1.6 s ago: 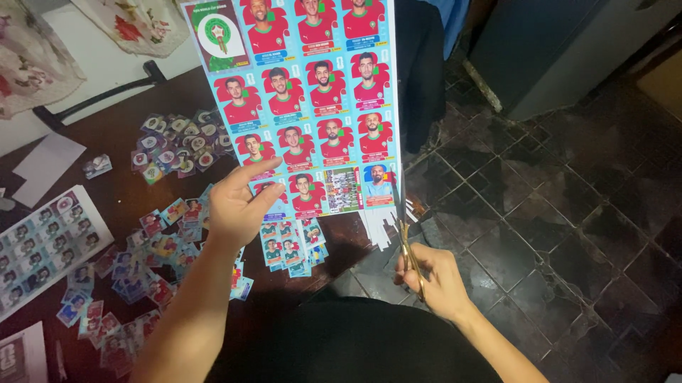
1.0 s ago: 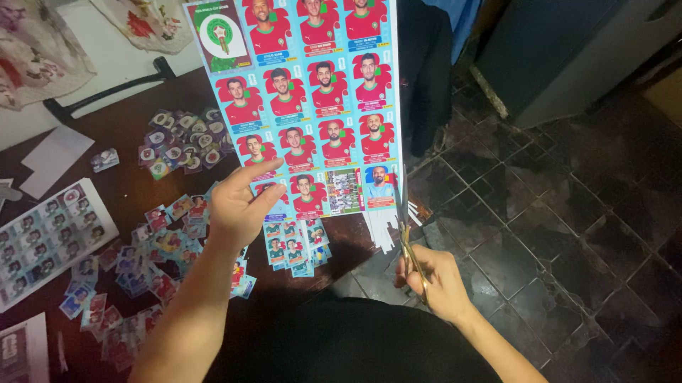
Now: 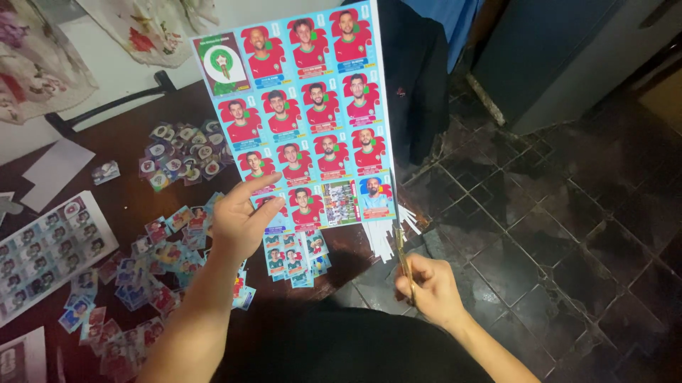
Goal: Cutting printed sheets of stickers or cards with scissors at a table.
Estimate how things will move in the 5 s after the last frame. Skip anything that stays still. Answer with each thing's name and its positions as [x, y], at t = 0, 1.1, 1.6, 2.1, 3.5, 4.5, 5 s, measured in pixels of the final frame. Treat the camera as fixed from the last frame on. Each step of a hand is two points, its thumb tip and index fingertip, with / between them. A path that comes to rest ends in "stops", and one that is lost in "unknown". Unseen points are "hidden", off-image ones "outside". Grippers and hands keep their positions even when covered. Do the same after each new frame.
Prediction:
gold-handled scissors: [401, 243] [393, 233] [399, 235] [398, 238] [395, 225] [402, 219] [400, 222]
sheet of red-shirted player stickers: [300, 126] [299, 154] [312, 161] [310, 160] [320, 187] [330, 206] [329, 208]
thin white paper strip: hidden hidden hidden hidden [391, 164] [406, 166] [404, 167]
left hand: [279, 203]/[278, 179] [279, 219]/[279, 195] [285, 226]/[285, 202] [286, 226]/[286, 203] [288, 242]/[289, 221] [289, 255]/[293, 234] [291, 256]/[294, 234]
right hand: [396, 280]/[402, 282] [397, 273]/[395, 274] [394, 270]/[396, 271] [388, 268]/[394, 272] [384, 252]/[386, 257] [393, 238]/[391, 244] [388, 237]/[385, 241]

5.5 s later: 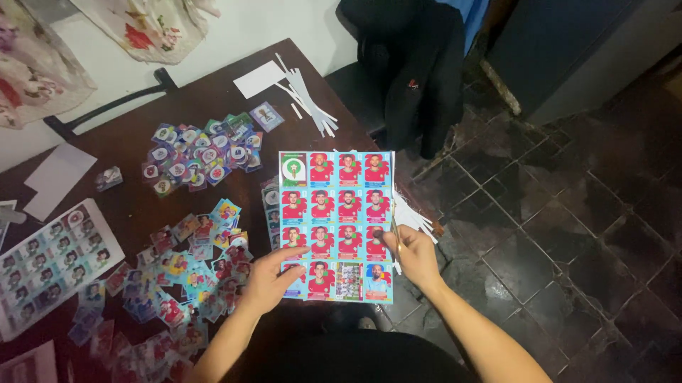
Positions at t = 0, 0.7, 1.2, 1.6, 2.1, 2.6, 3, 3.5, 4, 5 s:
gold-handled scissors: [394, 223] [404, 223] [392, 261] [350, 281] [322, 270] [321, 279] [323, 281] [319, 283] [321, 277] [313, 273]
sheet of red-shirted player stickers: [335, 223] [301, 197] [235, 169] [204, 157] [225, 159] [229, 166] [230, 168] [229, 169] [224, 171] [213, 167]
left hand: [303, 271]/[306, 250] [280, 251]/[277, 231] [234, 240]/[224, 219] [214, 238]/[196, 214] [215, 243]/[203, 214] [214, 246]/[203, 219] [215, 248]/[204, 220] [213, 250]/[203, 222] [210, 250]/[200, 223] [204, 250]/[193, 224]
right hand: [385, 235]/[382, 243] [398, 251]/[398, 256] [393, 294]/[401, 290] [357, 327]/[368, 314] [322, 319]/[328, 313] [316, 330]/[324, 318] [317, 336]/[328, 318] [315, 339]/[325, 317] [317, 333]/[329, 321] [315, 325]/[327, 320]

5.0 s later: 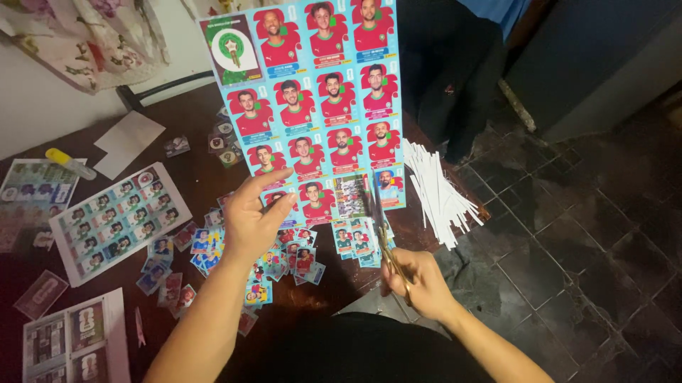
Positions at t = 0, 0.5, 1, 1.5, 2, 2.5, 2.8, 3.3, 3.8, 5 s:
sheet of red-shirted player stickers: [314, 122] [326, 155] [327, 158] [322, 159] [317, 177] [334, 207] [335, 208] [336, 206] [338, 218] [340, 230]
left hand: [294, 198]/[289, 172] [299, 220]/[292, 187] [303, 224]/[294, 191] [301, 227]/[291, 195] [279, 211]/[269, 176] [297, 228]/[293, 196] [298, 229]/[294, 198] [298, 228]/[294, 197] [299, 239]/[295, 207] [305, 250]/[302, 217]
right hand: [387, 278]/[390, 280] [383, 271]/[383, 271] [378, 270]/[384, 272] [373, 269]/[383, 272] [371, 274]/[380, 276] [376, 265]/[377, 273] [373, 266]/[381, 278] [370, 266]/[372, 269] [371, 254]/[369, 259] [370, 245]/[373, 254]

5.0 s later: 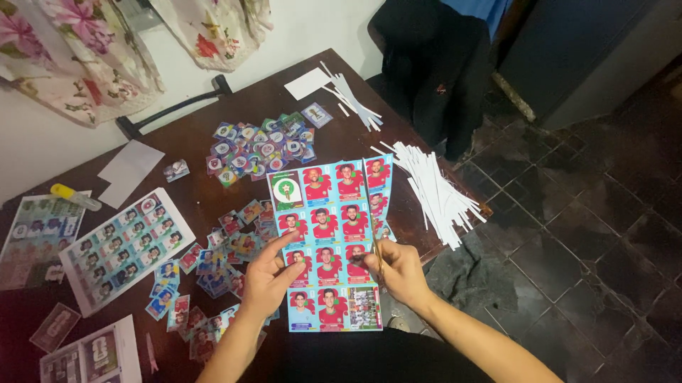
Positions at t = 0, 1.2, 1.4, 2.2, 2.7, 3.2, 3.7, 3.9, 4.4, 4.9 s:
gold-handled scissors: [374, 234] [380, 248] [383, 247] [382, 248] [384, 245] [385, 247] [377, 253] [378, 247] [380, 243] [381, 249]
sheet of red-shirted player stickers: [336, 244] [310, 126] [325, 127] [331, 131] [332, 130] [330, 131] [322, 139] [327, 146] [339, 169] [338, 169]
sticker strip with four players: [379, 197] [350, 271] [350, 271] [350, 271] [350, 271] [350, 271] [350, 271] [350, 271] hidden hidden
left hand: [302, 266]/[296, 233] [303, 200]/[288, 160] [311, 203]/[301, 161] [316, 209]/[305, 168] [315, 209]/[308, 167] [315, 210]/[306, 169] [308, 215]/[299, 176] [310, 223]/[303, 182] [322, 241]/[317, 203] [323, 242]/[317, 203]
right hand: [366, 256]/[371, 265] [385, 288]/[387, 290] [387, 289]/[388, 288] [388, 293]/[387, 290] [390, 292]/[390, 289] [383, 289]/[388, 291] [390, 297]/[389, 295] [399, 295]/[389, 296] [380, 289]/[384, 286] [375, 284]/[384, 288]

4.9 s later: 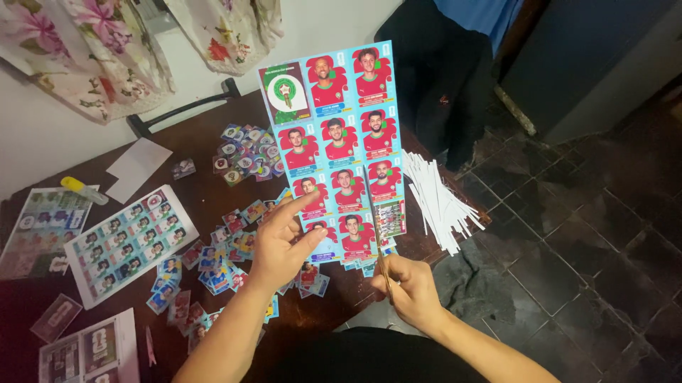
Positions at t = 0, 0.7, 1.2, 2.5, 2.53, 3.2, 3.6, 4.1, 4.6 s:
sheet of red-shirted player stickers: [341, 162] [340, 201] [348, 212] [348, 245] [348, 245] [348, 242] [345, 242] [342, 242] [318, 214]
sticker strip with team photo: hidden hidden hidden hidden hidden [390, 195] [392, 194] [380, 203] [360, 219]
left hand: [323, 232]/[318, 194] [312, 221]/[306, 185] [319, 234]/[315, 199] [322, 242]/[322, 210] [322, 242]/[322, 210] [323, 240]/[322, 207] [323, 240]/[322, 206] [323, 260]/[319, 222] [310, 258]/[305, 232]
right hand: [372, 278]/[380, 283] [376, 286]/[384, 287] [370, 280]/[383, 289] [371, 268]/[374, 269] [372, 269]/[368, 267] [370, 269]/[375, 274] [370, 267]/[372, 273] [364, 253]/[364, 261] [364, 242]/[371, 248]

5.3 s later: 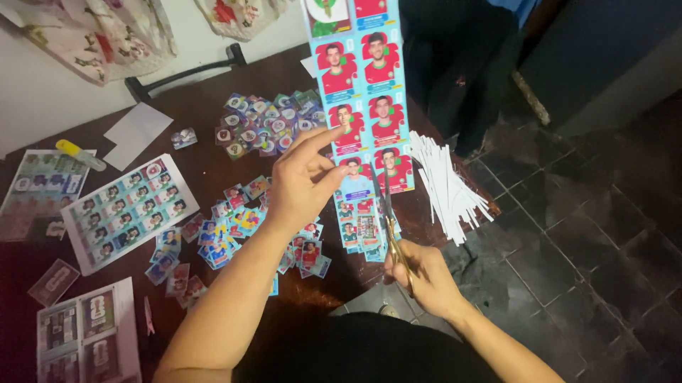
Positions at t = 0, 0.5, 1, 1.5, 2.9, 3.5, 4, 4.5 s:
gold-handled scissors: [390, 229] [388, 230] [391, 229] [391, 230] [387, 238] [382, 241] [386, 237] [388, 241]
sheet of red-shirted player stickers: [362, 96] [371, 103] [374, 105] [376, 104] [359, 117] [361, 146] [368, 162] [368, 160]
left hand: [344, 168]/[341, 128] [350, 179]/[347, 138] [350, 179]/[350, 139] [352, 180]/[354, 138] [334, 162]/[327, 118] [334, 182]/[334, 142] [348, 199]/[347, 161] [347, 198]/[346, 160]
right hand: [391, 268]/[390, 270] [391, 272]/[389, 273] [391, 277]/[390, 276] [392, 277]/[390, 275] [384, 281]/[398, 285] [411, 273]/[396, 290] [388, 271]/[387, 276] [384, 274]/[391, 280]

